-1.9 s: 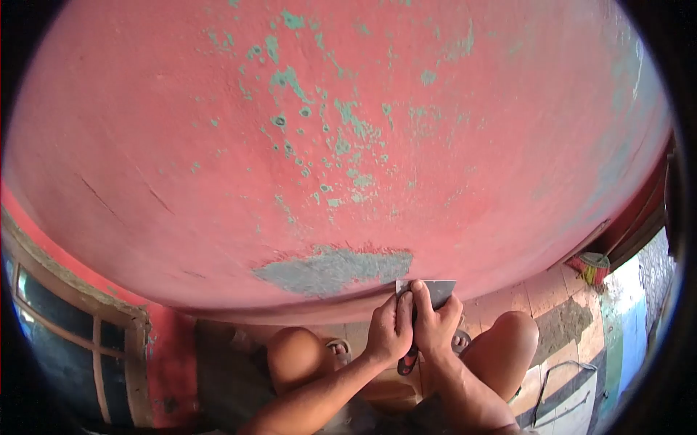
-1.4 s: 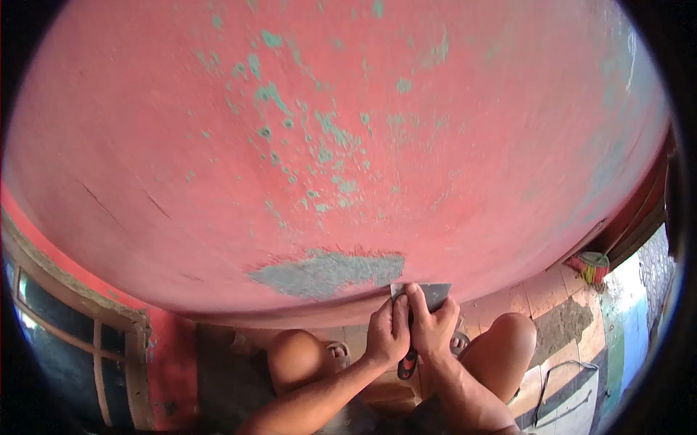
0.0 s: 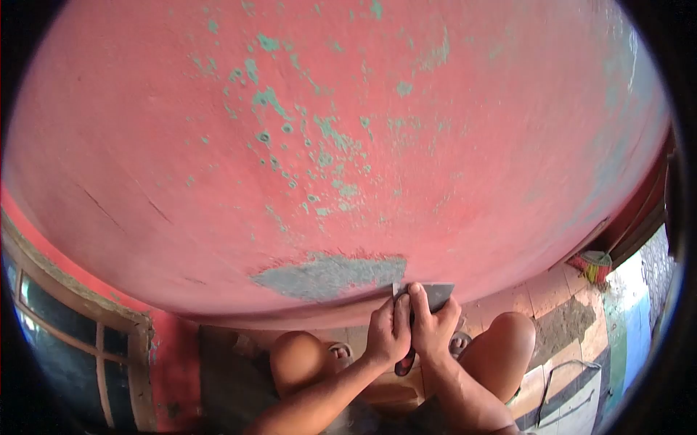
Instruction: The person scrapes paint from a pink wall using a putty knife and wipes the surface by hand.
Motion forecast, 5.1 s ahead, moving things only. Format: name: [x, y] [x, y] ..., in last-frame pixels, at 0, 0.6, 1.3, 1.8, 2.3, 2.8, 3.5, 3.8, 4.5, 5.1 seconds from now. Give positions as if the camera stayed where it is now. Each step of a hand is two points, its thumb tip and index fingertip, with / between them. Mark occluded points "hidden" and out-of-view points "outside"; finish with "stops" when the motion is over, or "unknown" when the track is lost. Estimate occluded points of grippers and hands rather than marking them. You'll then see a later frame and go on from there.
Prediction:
putty knife with red and black handle: [414, 318] [415, 316] [414, 320] [414, 321] [416, 321] [416, 319] [416, 315] [416, 313] [483, 314] [484, 312]
left hand: [404, 303]/[408, 307] [406, 298]/[411, 300] [404, 299]/[408, 299] [405, 299]/[410, 302] [406, 297]/[411, 303] [407, 296]/[411, 303] [407, 293]/[411, 298] [407, 291]/[412, 299] [394, 306]/[365, 282] [355, 301]/[394, 289]
right hand: [417, 286]/[415, 298] [417, 287]/[416, 299] [416, 286]/[414, 296] [417, 286]/[415, 297] [419, 286]/[418, 298] [420, 285]/[418, 297] [419, 280]/[417, 291] [421, 277]/[420, 285] [520, 270]/[499, 277] [524, 277]/[508, 273]

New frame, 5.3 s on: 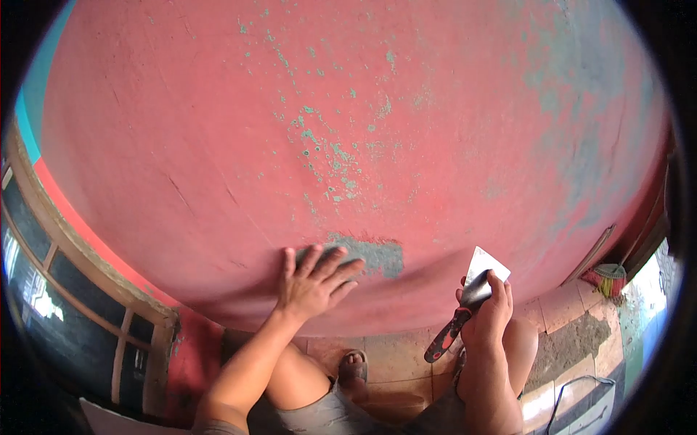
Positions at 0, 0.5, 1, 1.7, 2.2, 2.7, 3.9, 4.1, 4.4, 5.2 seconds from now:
putty knife with red and black handle: [470, 301] [471, 308] [491, 304] [487, 307] [487, 311] [496, 297] [498, 303] [493, 302] stops
left hand: [351, 282]/[360, 260] [337, 276]/[318, 248] [370, 291]/[372, 266] [372, 284]/[377, 263] [356, 277]/[335, 246] [341, 280]/[320, 250] [344, 278]/[331, 249] [344, 275]/[331, 247] [345, 276]/[328, 246] [374, 303]/[387, 276]
right hand: [497, 271]/[494, 268] [488, 265]/[488, 259] [507, 268]/[495, 261] [502, 270]/[496, 268] [504, 271]/[495, 270] [506, 270]/[491, 278] [523, 265]/[510, 262] [516, 265]/[505, 262] stops

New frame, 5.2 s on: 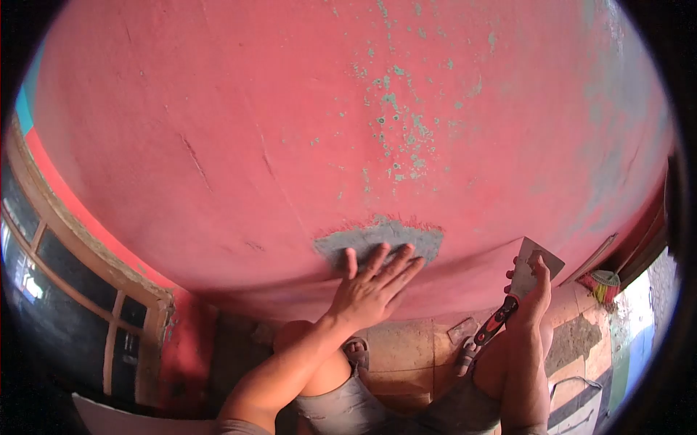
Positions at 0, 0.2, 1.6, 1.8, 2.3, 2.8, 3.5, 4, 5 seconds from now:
putty knife with red and black handle: [516, 294] [515, 294] [463, 289] [447, 273] [437, 281] [444, 273] stops
left hand: [401, 291]/[419, 263] [403, 301]/[428, 275] [430, 293]/[429, 277] [431, 251]/[423, 269] [427, 256]/[423, 272] [436, 249]/[442, 248] [435, 244]/[447, 248] [432, 247]/[443, 245] [433, 240]/[442, 250]
right hand: [541, 258]/[529, 256] [541, 258]/[529, 256] [467, 252]/[461, 256] [452, 233]/[448, 237] [454, 246]/[445, 248] [451, 241]/[448, 246] [450, 244]/[447, 248] [448, 244]/[445, 249] [450, 239]/[449, 242]

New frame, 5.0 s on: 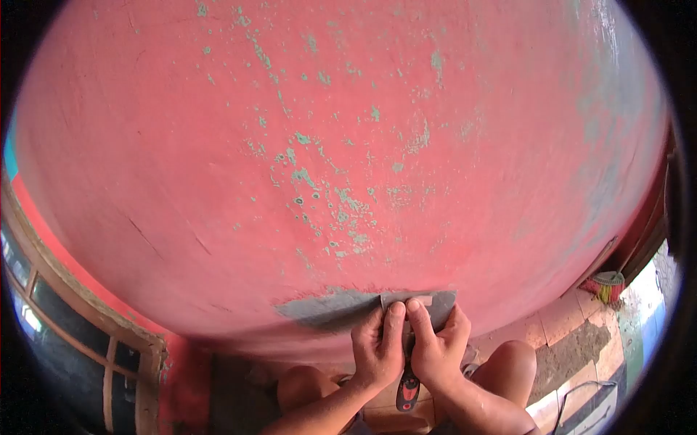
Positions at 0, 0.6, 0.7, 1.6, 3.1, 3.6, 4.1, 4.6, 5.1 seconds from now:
putty knife with red and black handle: [413, 339] [406, 337] [406, 342] [411, 338] [420, 341] [402, 339] [397, 336] [398, 342] [398, 342]
left hand: [396, 304]/[410, 311] [389, 302]/[405, 311] [392, 307]/[405, 316] [398, 295]/[408, 311] [408, 302]/[418, 312] [389, 302]/[402, 309] [381, 297]/[397, 306] [386, 301]/[401, 301] [384, 302]/[399, 308]
right hand: [415, 302]/[416, 303] [413, 306]/[414, 305] [413, 307]/[415, 305] [418, 297]/[420, 296] [427, 301]/[429, 299] [408, 304]/[410, 304] [404, 296]/[405, 294] [404, 303]/[406, 301] [406, 304]/[407, 302]

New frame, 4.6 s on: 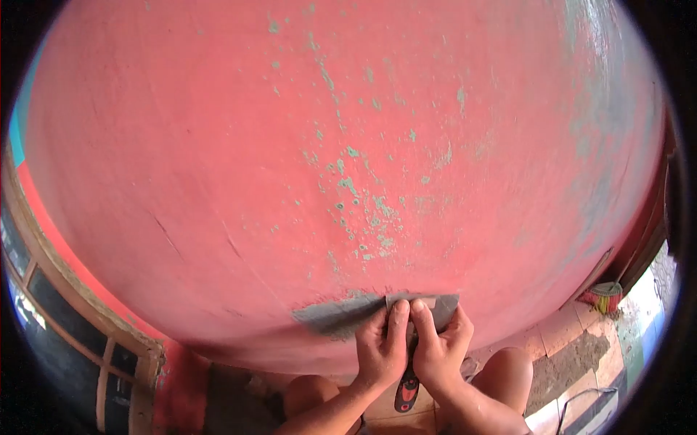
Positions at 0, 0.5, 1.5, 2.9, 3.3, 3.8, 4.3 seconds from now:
putty knife with red and black handle: [414, 341] [413, 342] [412, 345] [397, 346] [384, 346] [385, 341] [387, 337]
left hand: [403, 303]/[415, 304] [402, 304]/[414, 311] [399, 308]/[410, 320] [380, 321]/[387, 334] [361, 319]/[378, 321] [362, 313]/[375, 326] [362, 309]/[380, 315]
right hand: [420, 305]/[420, 304] [421, 305]/[422, 304] [419, 308]/[421, 308] [402, 314]/[398, 315] [396, 313]/[383, 322] [390, 308]/[384, 322] [392, 308]/[388, 319]

